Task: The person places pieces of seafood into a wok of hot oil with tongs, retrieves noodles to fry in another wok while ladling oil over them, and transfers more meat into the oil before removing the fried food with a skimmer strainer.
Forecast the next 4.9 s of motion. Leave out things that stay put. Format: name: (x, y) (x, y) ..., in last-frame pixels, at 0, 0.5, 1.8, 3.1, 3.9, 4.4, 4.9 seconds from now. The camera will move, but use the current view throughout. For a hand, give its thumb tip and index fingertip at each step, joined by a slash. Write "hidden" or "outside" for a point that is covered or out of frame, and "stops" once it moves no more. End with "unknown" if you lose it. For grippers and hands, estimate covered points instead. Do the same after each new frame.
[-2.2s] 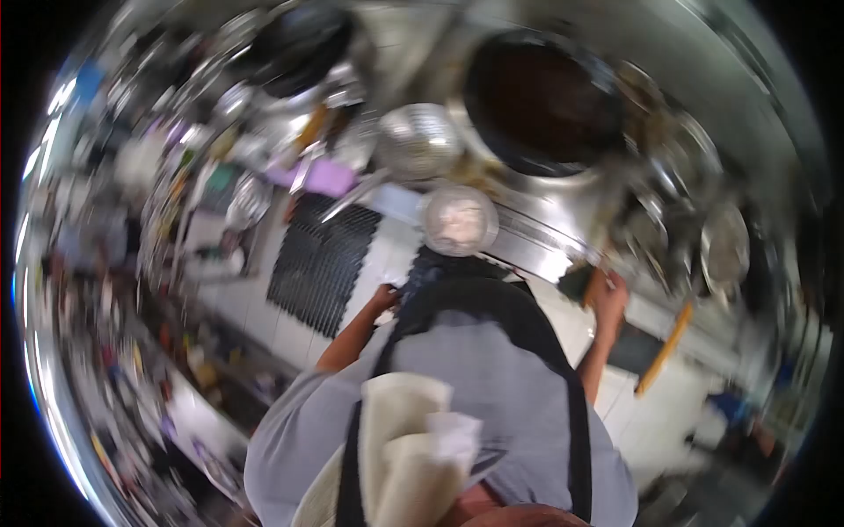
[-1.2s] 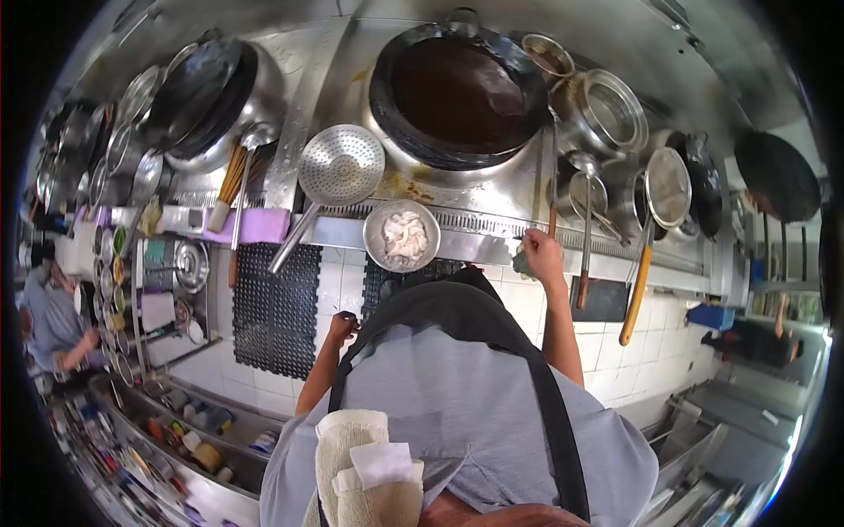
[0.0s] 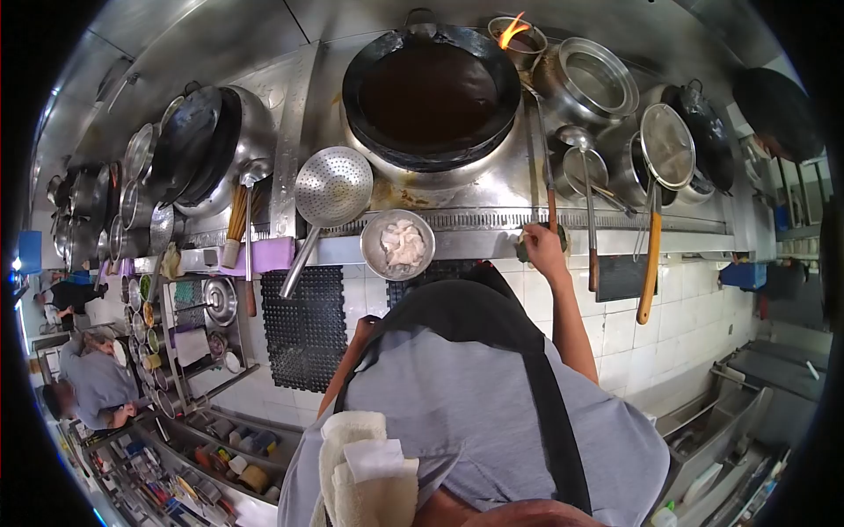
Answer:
left hand: (383, 319)/(383, 318) (380, 322)/(380, 322) (380, 319)/(380, 319) (225, 509)/outside (255, 494)/outside (329, 500)/(344, 508) (269, 421)/(284, 424)
right hand: (527, 236)/(526, 229) (517, 247)/(516, 239) (515, 252)/(514, 246) (420, 196)/(413, 179) (431, 226)/(422, 205) (551, 206)/(553, 195) (530, 250)/(529, 240)

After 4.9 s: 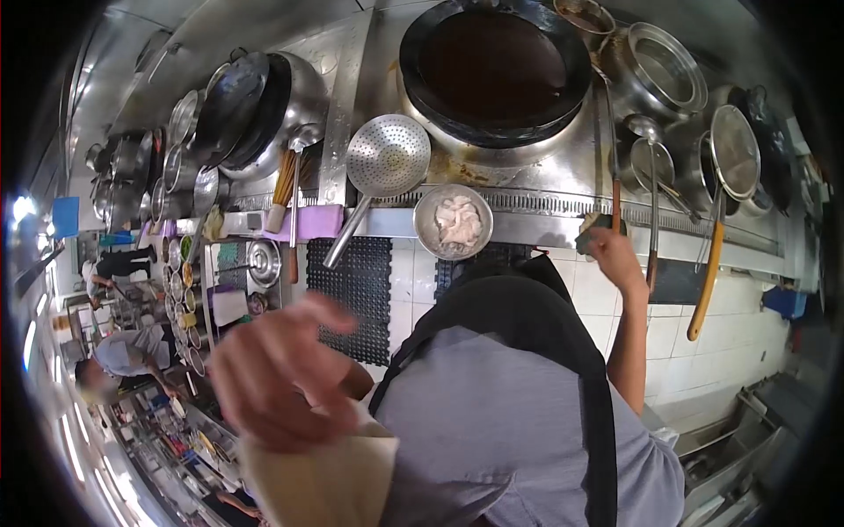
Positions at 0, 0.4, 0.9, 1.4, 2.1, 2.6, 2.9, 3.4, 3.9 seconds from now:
small steel bowl: (452, 221) (452, 221) (452, 221) (452, 221) (452, 221) (452, 221) (452, 221) (451, 212) (418, 199)
metal tongs: (675, 199) (675, 199) (662, 186) (662, 188) (668, 198) (658, 192) (614, 194) (489, 236) (452, 218)
left hand: (285, 434)/(304, 432) (450, 265)/(458, 259) outside (528, 125)/(520, 120) (537, 132)/(521, 141) (521, 150)/(516, 130) (418, 230)/(407, 219) (427, 236)/(432, 232) (397, 229)/(402, 227)
right hand: (592, 244)/(592, 233) (672, 191)/(674, 184) (667, 198)/(673, 191) (667, 218)/(675, 218) (665, 242)/(672, 237) (654, 219)/(646, 220) (629, 233)/(633, 217) (530, 260)/(528, 233) (498, 250)/(496, 225)

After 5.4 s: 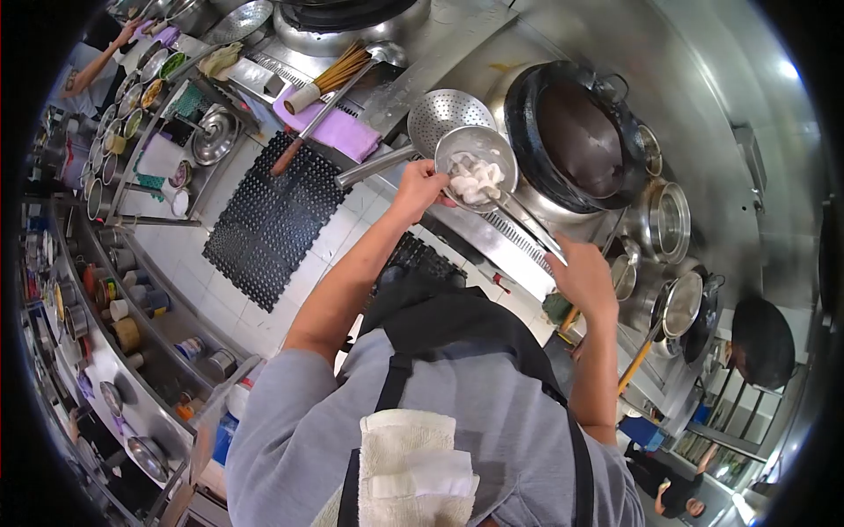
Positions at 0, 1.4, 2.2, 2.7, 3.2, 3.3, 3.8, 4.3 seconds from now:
small steel bowl: (475, 169) (486, 183) (487, 200) (495, 202) (500, 200) (500, 198) (508, 194) (506, 201)
metal tongs: (525, 221) (553, 248) (551, 263) (551, 250) (562, 234) (571, 240) (578, 251) (563, 235)
left hand: (445, 178)/(452, 176) (456, 193)/(462, 191) (460, 205)/(463, 207) (467, 206)/(468, 209) (476, 205)/(471, 209) (474, 203)/(472, 206) (483, 199)/(482, 203) (480, 205)/(471, 210)
right hand: (553, 257)/(558, 236) (578, 294)/(585, 268) (572, 308)/(580, 289) (571, 298)/(578, 278) (585, 288)/(591, 268) (599, 293)/(604, 273) (594, 302)/(603, 283) (583, 283)/(589, 266)

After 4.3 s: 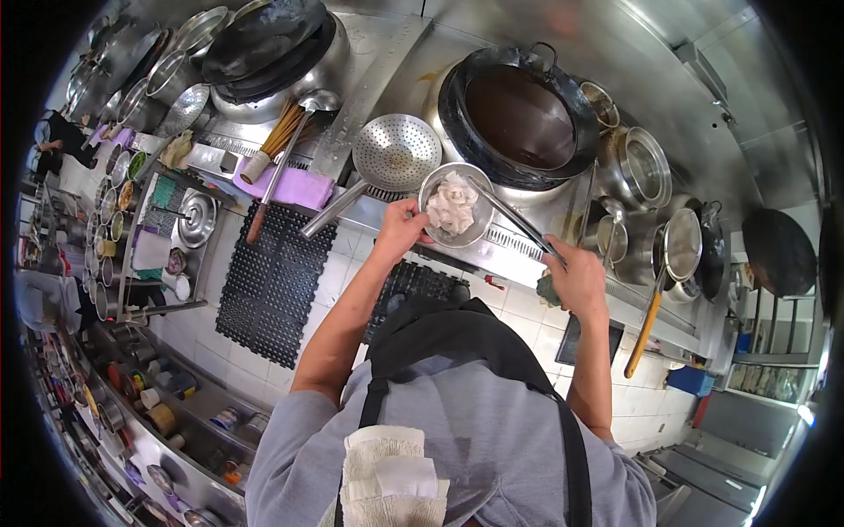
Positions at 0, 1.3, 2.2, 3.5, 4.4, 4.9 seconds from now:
small steel bowl: (456, 204) (475, 170) (476, 159) (486, 163) (465, 170) (473, 167)
metal tongs: (514, 219) (533, 186) (553, 177) (583, 133) (528, 183) (593, 147)
left hand: (429, 217)/(422, 224) (444, 185)/(440, 189) (446, 174)/(447, 175) (458, 178)/(455, 184) (440, 188)/(440, 191) (447, 182)/(448, 185)
right hand: (549, 259)/(551, 240) (568, 226)/(572, 200) (589, 214)/(587, 190) (619, 186)/(619, 166) (567, 215)/(565, 194) (624, 193)/(625, 177)

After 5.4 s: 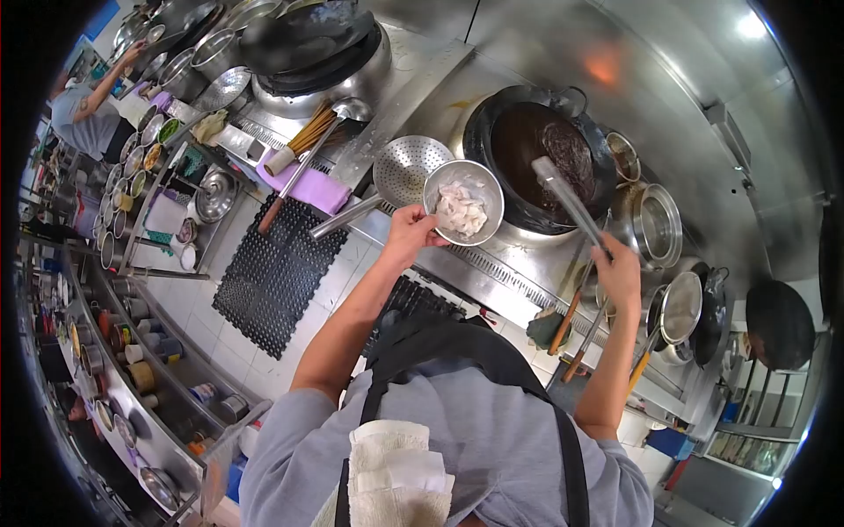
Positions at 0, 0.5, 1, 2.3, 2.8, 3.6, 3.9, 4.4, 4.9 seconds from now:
small steel bowl: (463, 203) (475, 202) (475, 203) (479, 199) (462, 201) (468, 202) (465, 206) (480, 210) (478, 214)
metal tongs: (571, 204) (545, 213) (563, 177) (600, 207) (572, 221) (567, 209) (569, 221) (553, 231) (579, 218)
pale seafood piece: hidden (490, 178) (526, 150) hidden hidden hidden hidden hidden hidden
pale seafood piece: hidden hidden hidden hidden hidden (516, 170) (538, 186) hidden hidden
left hand: (438, 217)/(435, 221) (447, 215)/(449, 217) (449, 215)/(449, 218) (453, 212)/(456, 214) (437, 217)/(440, 219) (443, 215)/(447, 217) (440, 222)/(444, 224) (452, 220)/(452, 226) (450, 222)/(453, 227)
right hand: (595, 251)/(602, 238) (582, 260)/(584, 239) (585, 211)/(590, 203) (620, 263)/(624, 246) (596, 268)/(600, 251) (595, 253)/(598, 235) (591, 263)/(596, 246) (587, 282)/(590, 261) (595, 259)/(602, 247)

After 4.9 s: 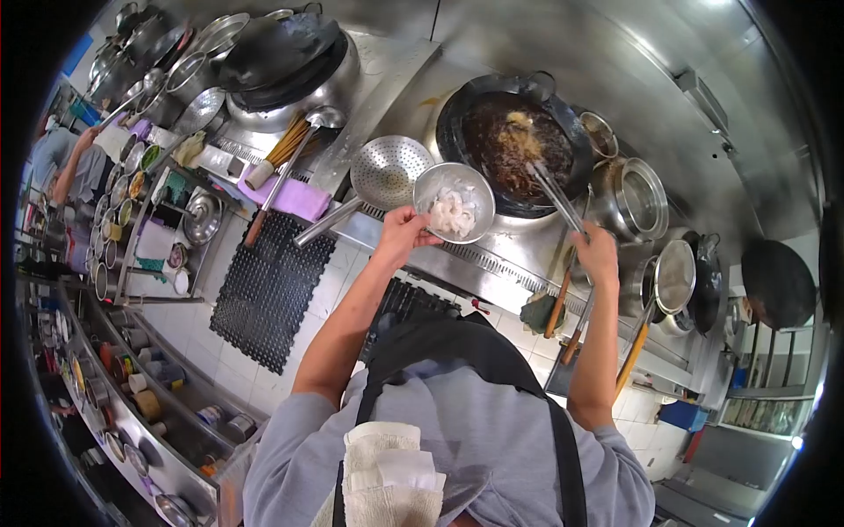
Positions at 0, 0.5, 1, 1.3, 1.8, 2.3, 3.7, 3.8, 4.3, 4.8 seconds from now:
small steel bowl: (454, 203) (460, 194) (460, 186) (473, 164) (463, 198) (438, 204) (434, 186) (430, 187) (431, 191) (462, 189)
metal tongs: (557, 196) (501, 216) (551, 188) (587, 147) (534, 133) (542, 150) (538, 196) (493, 218) (503, 207) (514, 231)
long pale seafood strip: hidden hidden (490, 165) (516, 117) (491, 122) hidden hidden hidden hidden hidden
left hand: (427, 214)/(431, 218) (433, 208)/(436, 211) (435, 200)/(436, 206) (445, 180)/(445, 185) (436, 209)/(438, 213) (410, 218)/(413, 221) (409, 201)/(414, 202) (406, 202)/(409, 205) (408, 203)/(403, 212) (436, 198)/(430, 208)
right hand: (577, 234)/(583, 222) (539, 255)/(541, 237) (587, 238)/(589, 217) (620, 214)/(624, 193) (560, 162)/(561, 151) (567, 179)/(571, 164) (566, 238)/(571, 220) (530, 252)/(534, 231) (540, 259)/(543, 237) (542, 263)/(545, 243)

